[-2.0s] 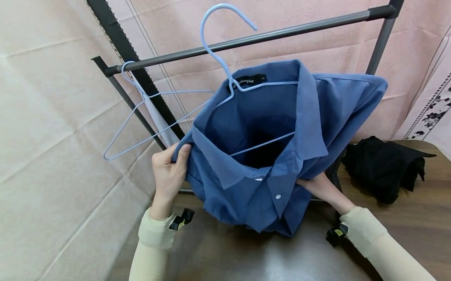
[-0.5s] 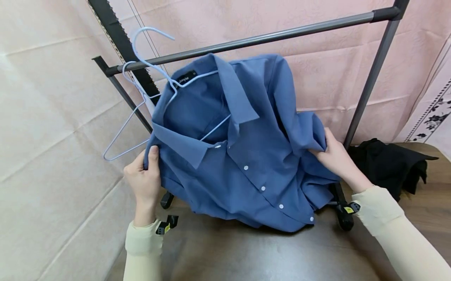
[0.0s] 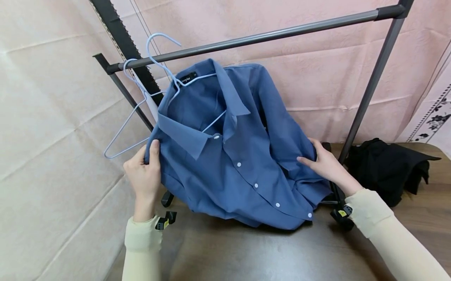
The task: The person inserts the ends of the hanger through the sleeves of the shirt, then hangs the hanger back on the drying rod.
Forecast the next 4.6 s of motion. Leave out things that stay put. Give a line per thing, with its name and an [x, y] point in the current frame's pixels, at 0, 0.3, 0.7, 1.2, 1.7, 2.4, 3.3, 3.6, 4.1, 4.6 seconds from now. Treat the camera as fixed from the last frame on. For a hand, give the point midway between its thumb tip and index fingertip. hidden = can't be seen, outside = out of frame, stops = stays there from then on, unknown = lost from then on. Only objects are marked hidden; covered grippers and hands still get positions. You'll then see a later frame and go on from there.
blue button-up shirt: [234, 152] [228, 149] [215, 146] [204, 146] [203, 150] stops
light blue wire hanger: [176, 81] [171, 77] [160, 74] [148, 78] [156, 86] [158, 92] stops
left hand: [154, 152] [150, 146] [137, 140] [127, 139] [132, 144] [134, 145] [142, 151] [148, 149] [211, 145] [267, 150]
right hand: [301, 147] [304, 156] [304, 164] [299, 177] [298, 181] [298, 186] [296, 190] [297, 189] [304, 184] [333, 165]

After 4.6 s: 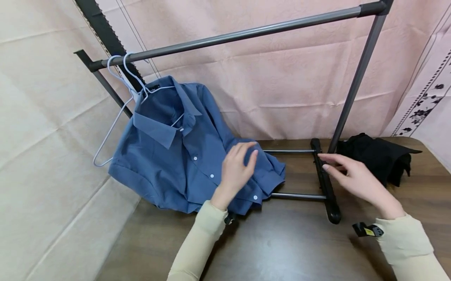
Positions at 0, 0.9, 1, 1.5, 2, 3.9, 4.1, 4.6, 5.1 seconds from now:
black button-up shirt: [372, 158] [372, 158] [372, 158] [368, 164] [364, 164] [373, 137] [336, 151] [290, 174] [289, 194]
left hand: [255, 147] [332, 168] [339, 169] [351, 164] [353, 165] [319, 158] [291, 165] [262, 188] [263, 208]
right hand: [320, 161] [397, 144] [394, 146] [390, 153] [381, 162] [391, 162] [364, 167] [301, 177] [299, 193]

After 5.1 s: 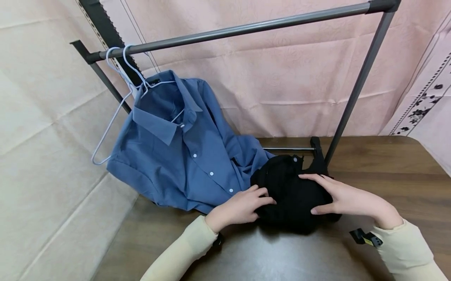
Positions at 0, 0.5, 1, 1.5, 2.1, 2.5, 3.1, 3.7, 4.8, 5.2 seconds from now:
black button-up shirt: [292, 193] [304, 210] [301, 217] [301, 219] [298, 201] [297, 169] [297, 183] [255, 201] [262, 210] [269, 214]
left hand: [264, 206] [266, 209] [266, 176] [271, 191] [252, 168] [246, 140] [242, 152] [210, 196] [239, 195] [242, 194]
right hand: [301, 192] [324, 173] [310, 196] [304, 201] [322, 171] [342, 138] [341, 134] [270, 173] [284, 201] [291, 201]

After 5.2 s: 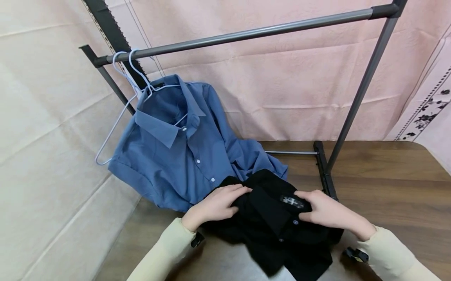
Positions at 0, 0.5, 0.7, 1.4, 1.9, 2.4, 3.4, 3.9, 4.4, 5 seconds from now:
black button-up shirt: [271, 219] [312, 202] [305, 200] [272, 218] [272, 217] [275, 219] [275, 213] [275, 211] [275, 210] [274, 205]
left hand: [244, 198] [269, 183] [260, 168] [222, 197] [231, 175] [262, 175] [247, 170] [250, 163] [254, 168] [243, 157]
right hand: [293, 205] [349, 163] [343, 157] [280, 188] [294, 184] [302, 206] [302, 180] [306, 166] [299, 168] [309, 158]

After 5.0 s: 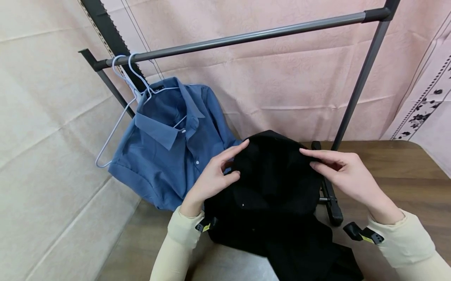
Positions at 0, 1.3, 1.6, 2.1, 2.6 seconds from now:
left hand: [242, 157] [237, 164] [246, 171] [246, 172] [174, 134]
right hand: [306, 158] [311, 164] [299, 170] [295, 170] [294, 170]

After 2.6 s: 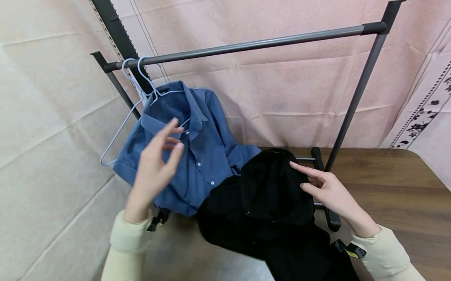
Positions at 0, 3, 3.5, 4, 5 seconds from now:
light blue wire hanger: [142, 98] hidden hidden [73, 143] [64, 120]

